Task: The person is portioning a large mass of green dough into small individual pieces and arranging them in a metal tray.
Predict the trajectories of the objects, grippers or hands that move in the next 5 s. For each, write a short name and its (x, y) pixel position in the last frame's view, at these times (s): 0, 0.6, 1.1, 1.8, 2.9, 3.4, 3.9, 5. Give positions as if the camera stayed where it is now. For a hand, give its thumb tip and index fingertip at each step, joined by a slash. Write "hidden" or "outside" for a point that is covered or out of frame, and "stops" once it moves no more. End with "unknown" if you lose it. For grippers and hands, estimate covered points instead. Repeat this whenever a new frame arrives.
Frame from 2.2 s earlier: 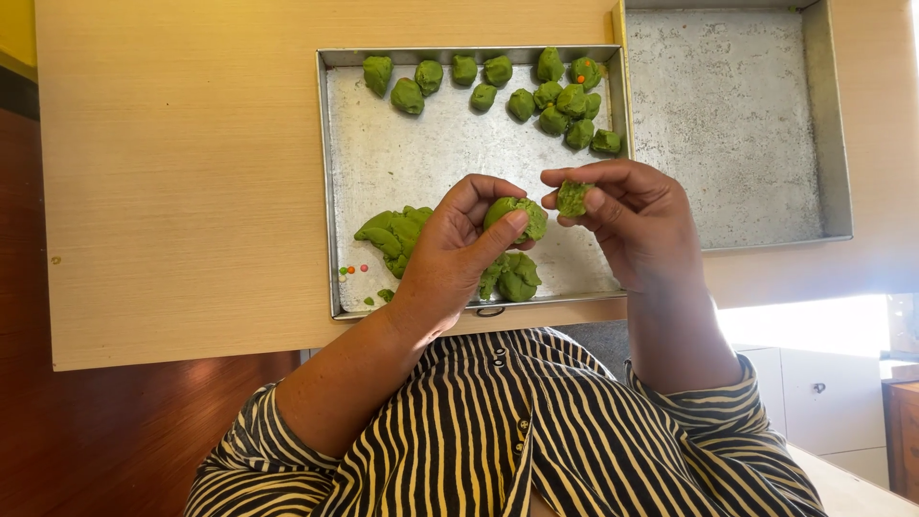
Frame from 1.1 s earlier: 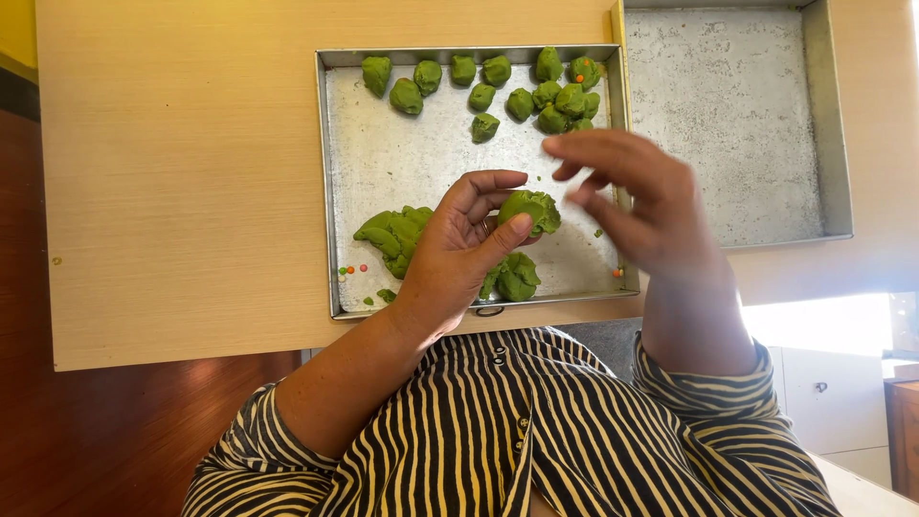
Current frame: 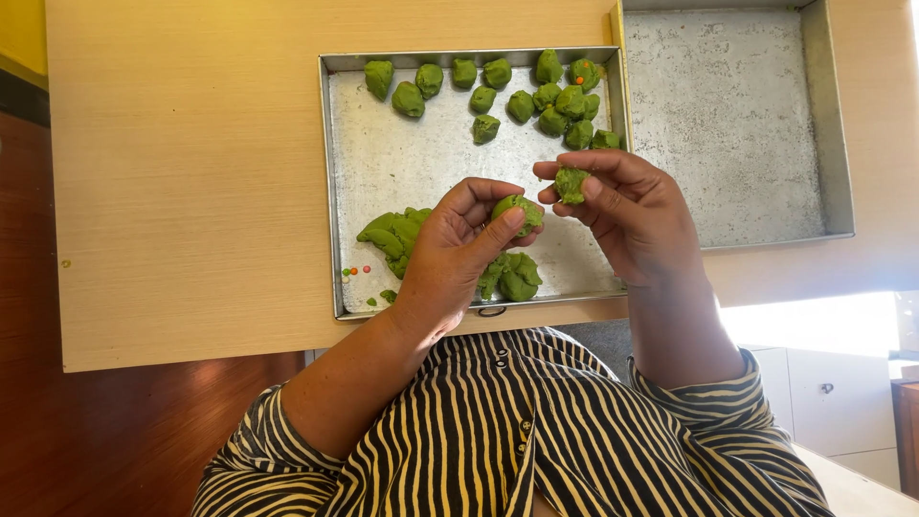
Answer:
green dough lump with sprinkles: (520, 279) (520, 279) (520, 279) (520, 279) (520, 279) (527, 278) (531, 277) (567, 222)
small green dough piece: (572, 185) (580, 158) (510, 120) stops
small green dough piece: hidden hidden hidden (558, 217) (516, 80) stops
left hand: (520, 211)/(519, 192) (505, 212)/(516, 187) (514, 217)/(521, 178) (531, 221)/(530, 203) (505, 217)/(509, 197) (501, 232)/(514, 224) (513, 246)/(512, 226) (530, 265)/(514, 229)
right hand: (584, 182)/(564, 160) (590, 159)/(575, 134) (561, 158)/(541, 127) (540, 233)/(543, 203) (578, 131)/(586, 57) (521, 293)/(516, 261) (542, 291)/(519, 290) (587, 222)/(560, 205)

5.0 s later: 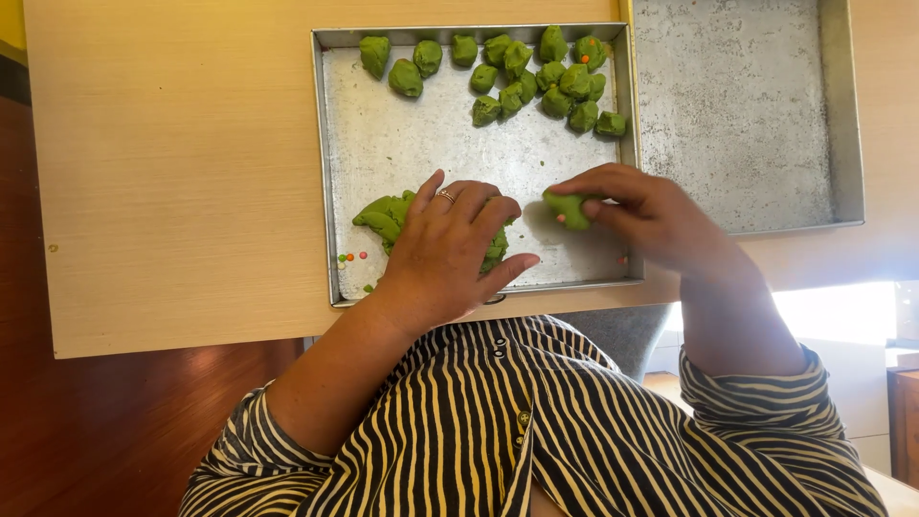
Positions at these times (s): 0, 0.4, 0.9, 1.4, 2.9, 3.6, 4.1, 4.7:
green dough lump with sprinkles: (569, 208) (586, 202) (590, 203) (566, 233) (522, 204) (504, 198) (477, 190) (480, 198)
small green dough piece: hidden hidden hidden hidden hidden (594, 187) (584, 178) (510, 70)
left hand: (530, 253)/(513, 215) (519, 236)/(507, 221) (518, 233)/(508, 220) (541, 217)/(567, 153) (542, 214)/(552, 176) (512, 197)/(525, 161) (477, 189)/(488, 151) (483, 198)/(491, 166)
right hand: (589, 209)/(561, 191) (602, 202)/(580, 178) (605, 200)/(588, 175) (558, 264)/(563, 186) (543, 216)/(545, 209) (596, 196)/(601, 163) (567, 191)/(572, 165) (536, 117)/(531, 53)

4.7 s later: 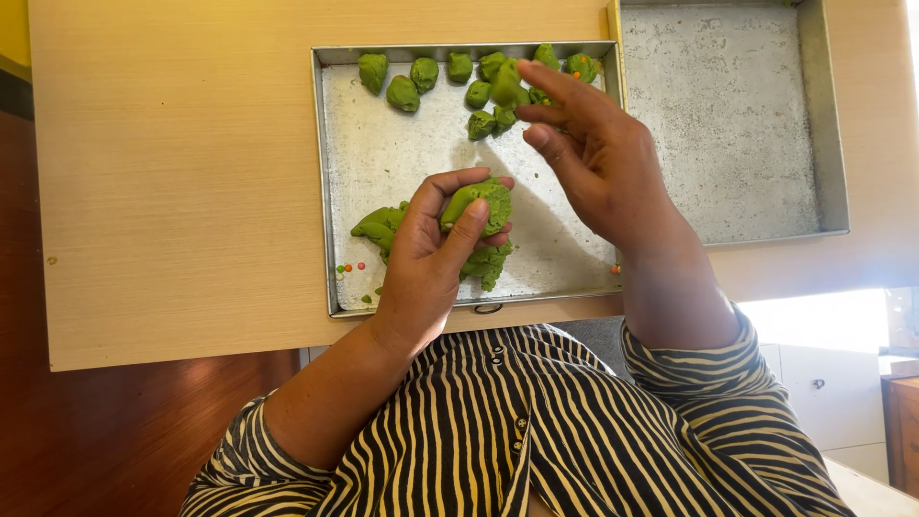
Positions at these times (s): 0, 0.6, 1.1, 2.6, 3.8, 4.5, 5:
green dough lump with sprinkles: (478, 208) (507, 215) (508, 221) (521, 219) (514, 212) (502, 201) (528, 223)
small green dough piece: (505, 86) (438, 97) stops
small green dough piece: hidden hidden (553, 207) (519, 145) stops
small green dough piece: hidden hidden hidden hidden (562, 201) (596, 170) (551, 139)
left hand: (481, 208)/(488, 177) (520, 223)/(523, 196) (520, 216)/(526, 191) (521, 219)/(522, 189) (506, 214)/(518, 183) (500, 216)/(494, 174) (526, 233)/(526, 202)
right hand: (531, 131)/(526, 70) (517, 245)/(516, 208) (555, 206)/(555, 185) (515, 239)/(520, 201) (570, 202)/(561, 181) (585, 181)/(587, 158) (524, 243)/(523, 203)

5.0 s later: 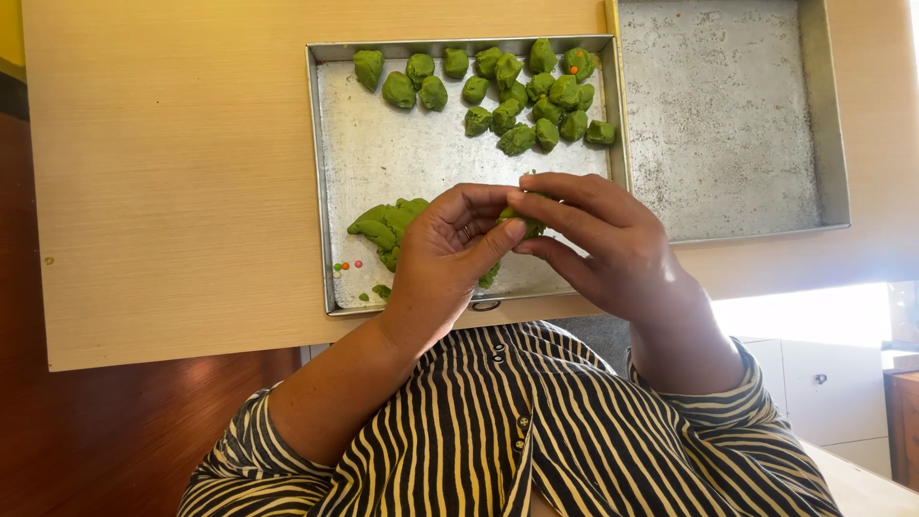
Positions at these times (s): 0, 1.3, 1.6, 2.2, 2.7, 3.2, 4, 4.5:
large green dough mass: (393, 233) (393, 233) (393, 233) (429, 241) (437, 233) (455, 217) (517, 235) (504, 241)
green dough lump with sprinkles: (521, 220) (569, 181) (525, 152) (335, 121) stops
left hand: (520, 230)/(520, 199) (458, 219)/(477, 206) (478, 242)/(497, 215) (518, 284)/(494, 194) (503, 248)/(492, 215) (504, 227)/(467, 181) (502, 231)/(470, 171) (361, 279)/(367, 259)
right hand: (518, 240)/(516, 199) (570, 181)/(558, 166) (533, 164)/(514, 134) (461, 154)/(434, 113) (601, 195)/(585, 175) (568, 218)/(555, 205) (538, 283)/(523, 194) (624, 214)/(604, 203)

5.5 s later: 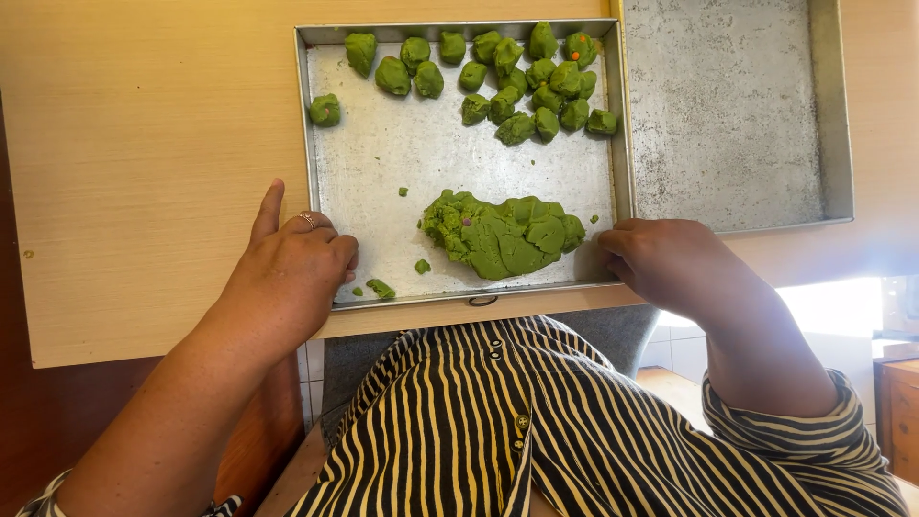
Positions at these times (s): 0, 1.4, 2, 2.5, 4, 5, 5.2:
left hand: (327, 262)/(334, 279) (474, 290)/(496, 254) (297, 273)/(328, 271) (298, 284)/(339, 272) (305, 285)/(346, 270) (520, 207)/(525, 235) (440, 227)/(472, 209)
right hand: (615, 263)/(614, 271) (582, 259)/(538, 225) (621, 265)/(618, 260) (631, 259)/(617, 261) (584, 240)/(573, 227) (569, 237)/(554, 221) (568, 237)/(556, 216)

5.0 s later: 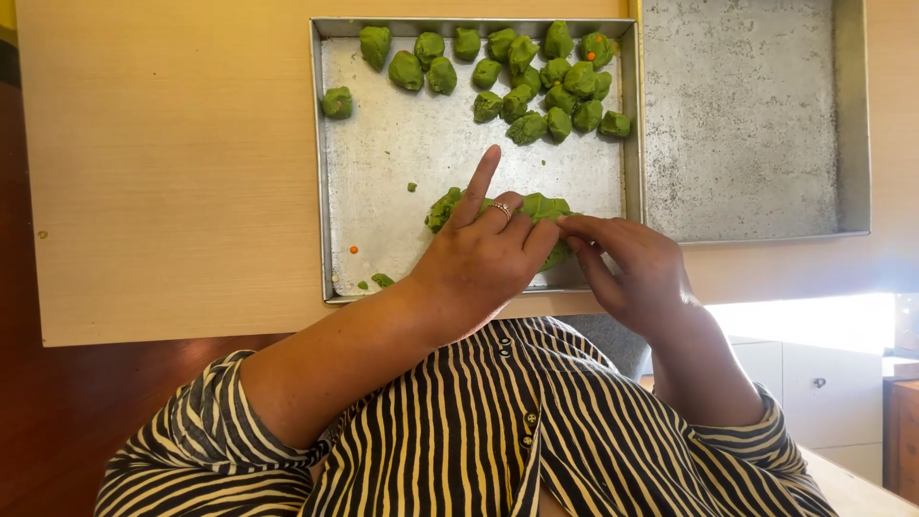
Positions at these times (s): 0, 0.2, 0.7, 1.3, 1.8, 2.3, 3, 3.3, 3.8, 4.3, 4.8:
left hand: (528, 208)/(532, 237) (447, 226)/(480, 208) (311, 246)/(346, 255) (357, 242)/(336, 234) (504, 209)/(505, 235) (487, 282)/(495, 267) (332, 276)/(339, 279) (322, 271)/(337, 279) (321, 272)/(338, 275) (340, 265)/(354, 257) (518, 229)/(519, 242)
right hand: (576, 240)/(562, 224) (575, 240)/(564, 218) (573, 237)/(561, 218) (573, 239)/(563, 220) (575, 239)/(565, 217) (576, 237)/(567, 220) (574, 229)/(565, 219) (574, 230)/(566, 219) (574, 231)/(566, 219) (574, 228)/(565, 218) (542, 276)/(548, 216)

